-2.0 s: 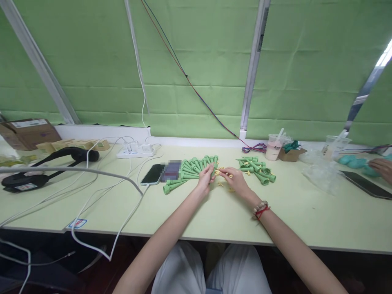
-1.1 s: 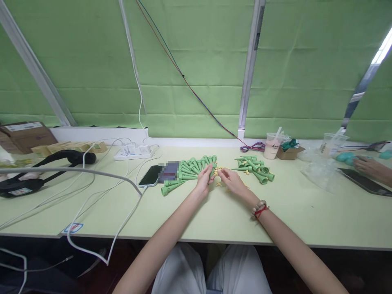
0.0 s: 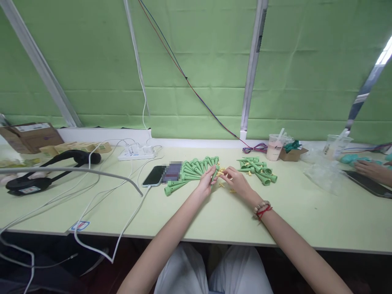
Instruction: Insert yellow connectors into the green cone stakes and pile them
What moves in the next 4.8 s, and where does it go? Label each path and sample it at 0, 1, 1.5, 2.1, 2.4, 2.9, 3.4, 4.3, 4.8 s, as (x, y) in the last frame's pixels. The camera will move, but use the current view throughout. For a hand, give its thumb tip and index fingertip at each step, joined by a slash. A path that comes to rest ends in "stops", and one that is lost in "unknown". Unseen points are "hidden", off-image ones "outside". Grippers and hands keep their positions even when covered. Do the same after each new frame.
green cone stake: (215, 174) (216, 175) (217, 172) (218, 173) (219, 171) (219, 172) (220, 165) (217, 169) (222, 169)
left hand: (217, 166)/(217, 165) (219, 165)/(219, 167) (220, 165)/(219, 161) (220, 165)/(219, 163) (223, 167)/(221, 162) (221, 166)/(221, 164) (223, 166)/(222, 159) (220, 166)/(219, 162) (227, 169)/(224, 162)

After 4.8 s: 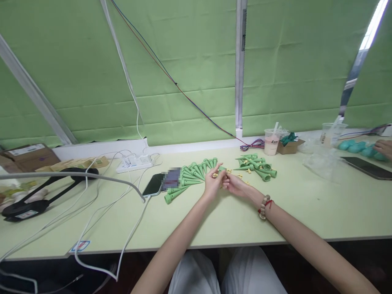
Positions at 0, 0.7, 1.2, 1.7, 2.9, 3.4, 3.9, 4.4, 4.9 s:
green cone stake: (221, 171) (218, 172) (216, 173) (218, 171) (218, 171) (218, 172) (218, 172) (210, 176) (212, 176)
left hand: (226, 170)/(223, 164) (220, 167)/(219, 163) (220, 167)/(219, 164) (220, 166)/(220, 163) (220, 167)/(219, 162) (219, 167)/(218, 163) (221, 167)/(219, 163) (208, 163)/(212, 169) (212, 165)/(215, 168)
right hand: (219, 169)/(224, 179) (220, 172)/(225, 181) (220, 173)/(223, 181) (219, 170)/(226, 179) (219, 169)/(224, 181) (219, 172)/(223, 181) (218, 177)/(218, 178) (232, 172)/(229, 172) (229, 182)/(231, 182)

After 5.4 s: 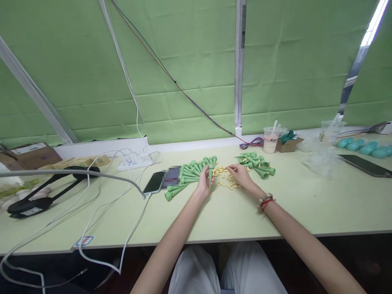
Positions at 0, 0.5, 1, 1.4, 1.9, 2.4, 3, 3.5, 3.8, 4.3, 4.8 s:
green cone stake: (211, 175) (212, 172) (215, 173) (213, 171) stops
left hand: (211, 164)/(214, 167) (213, 163)/(212, 160) (217, 165)/(215, 161) stops

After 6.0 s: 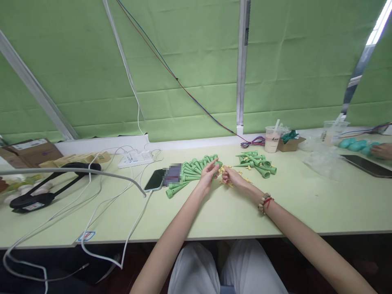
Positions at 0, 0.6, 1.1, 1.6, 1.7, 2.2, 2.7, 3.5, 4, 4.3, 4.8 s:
green cone stake: (219, 167) (221, 167) (245, 164) (243, 165) hidden hidden hidden hidden hidden hidden hidden
green cone stake: (176, 189) (176, 189) (176, 189) (174, 191) (175, 190) (182, 186) (184, 191) (193, 194) (201, 201) stops
left hand: (221, 164)/(219, 158) (225, 170)/(223, 161) (203, 172)/(203, 163) (192, 182)/(190, 174) (181, 189)/(177, 182) (190, 194)/(191, 185) (188, 194)/(187, 187) (198, 195)/(195, 189) (195, 192)/(195, 199) (197, 192)/(194, 204) (196, 192)/(193, 203)
right hand: (223, 164)/(227, 175) (223, 165)/(220, 166) (243, 158)/(248, 155) (242, 166)/(239, 163) (234, 170)/(231, 167) (234, 169)/(232, 169) (244, 170)/(244, 166) (242, 175)/(241, 175) (236, 174)/(237, 176) (231, 181)/(234, 184) (227, 188)/(227, 184)

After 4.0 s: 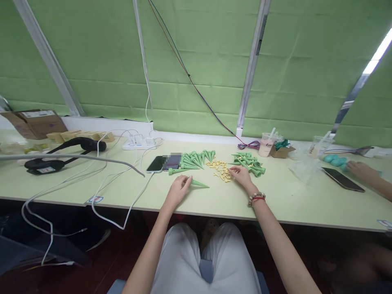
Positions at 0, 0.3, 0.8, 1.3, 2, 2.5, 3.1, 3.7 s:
right hand: (228, 169)/(229, 172) (223, 174)/(225, 178) (218, 180)/(219, 177) (220, 174)/(222, 176) (226, 170)/(226, 170) (220, 178)/(220, 174) (221, 178)/(219, 175) (223, 168)/(224, 165)

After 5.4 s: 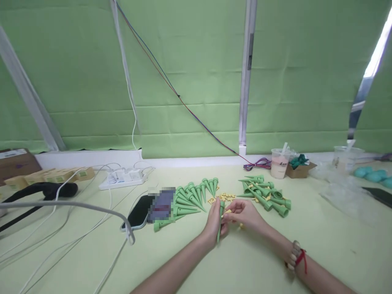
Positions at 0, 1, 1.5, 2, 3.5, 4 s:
green cone stake: hidden (224, 206) (229, 207) (220, 210) (218, 213) (218, 217)
small yellow connector: (228, 212) (231, 197) (238, 189) (235, 194) (225, 218) (224, 217)
right hand: (223, 216)/(228, 213) (233, 198)/(232, 197) (240, 191)/(237, 188) (237, 195)/(234, 195) (225, 220)/(227, 223) (226, 219)/(224, 218)

